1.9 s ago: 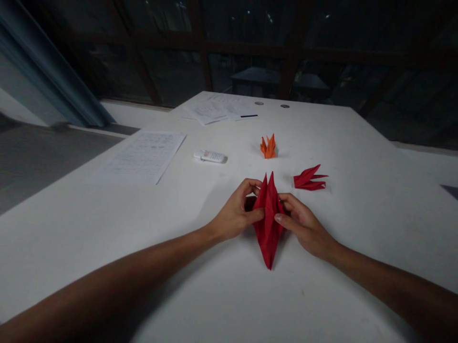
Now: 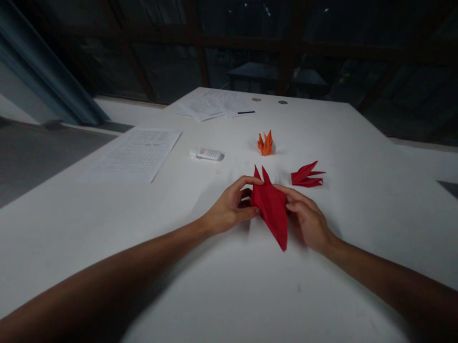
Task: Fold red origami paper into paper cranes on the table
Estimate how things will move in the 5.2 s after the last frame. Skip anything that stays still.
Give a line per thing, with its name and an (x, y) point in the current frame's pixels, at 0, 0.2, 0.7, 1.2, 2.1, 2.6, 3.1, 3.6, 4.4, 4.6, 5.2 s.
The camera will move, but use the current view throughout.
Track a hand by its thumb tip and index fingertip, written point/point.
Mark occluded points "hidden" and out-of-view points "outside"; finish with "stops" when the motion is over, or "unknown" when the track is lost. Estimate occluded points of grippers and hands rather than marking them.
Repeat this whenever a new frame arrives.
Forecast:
large partly folded red origami paper: (271, 208) (271, 208) (269, 197) (273, 203) (272, 199) (269, 192) (268, 200) (271, 203) (268, 207) (269, 207) (272, 199)
left hand: (265, 213)/(263, 186) (267, 208)/(261, 188) (260, 193)/(258, 202) (258, 197)/(261, 195) (251, 187)/(259, 185) (269, 209)/(264, 195) (270, 211)/(262, 187) (258, 200)/(267, 193) (258, 206)/(275, 195) (258, 206)/(272, 195) (269, 213)/(263, 207)
right hand: (285, 205)/(272, 187) (279, 208)/(271, 187) (278, 203)/(273, 199) (275, 204)/(272, 190) (280, 203)/(286, 185) (273, 221)/(272, 205) (274, 213)/(279, 192) (280, 204)/(274, 186) (270, 211)/(276, 210) (275, 207)/(277, 209) (286, 196)/(289, 200)

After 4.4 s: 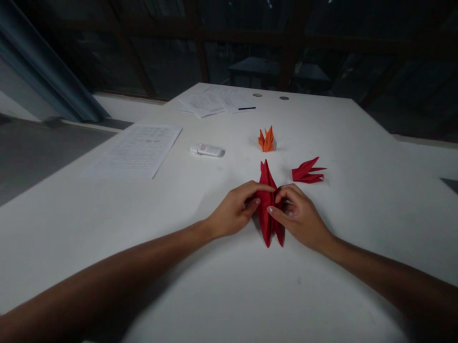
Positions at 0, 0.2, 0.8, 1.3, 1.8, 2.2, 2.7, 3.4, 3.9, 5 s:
large partly folded red origami paper: (268, 203) (270, 202) (272, 194) (268, 192) (266, 196) (266, 198) (266, 195) (269, 194) (273, 191) (271, 200)
left hand: (258, 202)/(275, 190) (258, 202)/(273, 191) (269, 208)/(264, 202) (254, 196)/(249, 180) (252, 196)/(250, 191) (250, 200)/(251, 181) (251, 194)/(248, 180) (240, 192)/(259, 187) (257, 189)/(259, 191) (263, 199)/(261, 198)
right hand: (270, 207)/(276, 205) (275, 202)/(277, 205) (287, 192)/(289, 196) (283, 194)/(284, 180) (285, 198)/(285, 190) (288, 191)/(289, 192) (287, 191)/(291, 193) (296, 191)/(285, 188) (288, 188)/(295, 182) (286, 193)/(278, 195)

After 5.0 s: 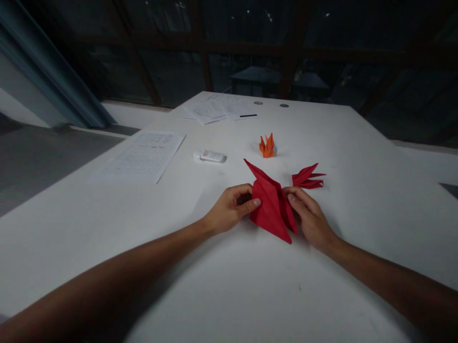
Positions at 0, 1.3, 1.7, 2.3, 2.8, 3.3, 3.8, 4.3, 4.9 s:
large partly folded red origami paper: (271, 203) (272, 193) (273, 200) (271, 206) (270, 206) (269, 207) (268, 201) (274, 207) (271, 196)
left hand: (264, 202)/(262, 202) (264, 199)/(262, 180) (261, 204)/(273, 178) (271, 221)/(269, 186) (264, 214)/(265, 181) (260, 203)/(258, 207) (253, 202)/(253, 193) (256, 216)/(262, 197) (256, 201)/(254, 185)
right hand: (285, 196)/(278, 199) (280, 202)/(282, 208) (284, 209)/(277, 198) (281, 214)/(282, 208) (280, 216)/(278, 209) (278, 216)/(276, 210) (282, 206)/(279, 200) (275, 209)/(285, 195) (287, 197)/(284, 195)

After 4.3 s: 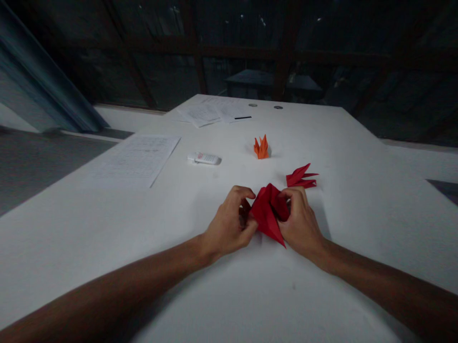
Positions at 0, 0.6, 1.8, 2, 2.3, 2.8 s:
large partly folded red origami paper: (268, 211) (265, 199) (264, 200) (266, 204) (270, 200) (267, 197)
left hand: (250, 220)/(256, 201) (250, 205)/(248, 189) (246, 209)/(253, 195) (244, 206)/(251, 195) (240, 201)/(254, 197) (236, 198)/(253, 194)
right hand: (270, 212)/(279, 198) (281, 200)/(278, 198) (295, 204)/(296, 203) (298, 203)/(302, 205) (302, 191)/(304, 183) (294, 194)/(287, 185)

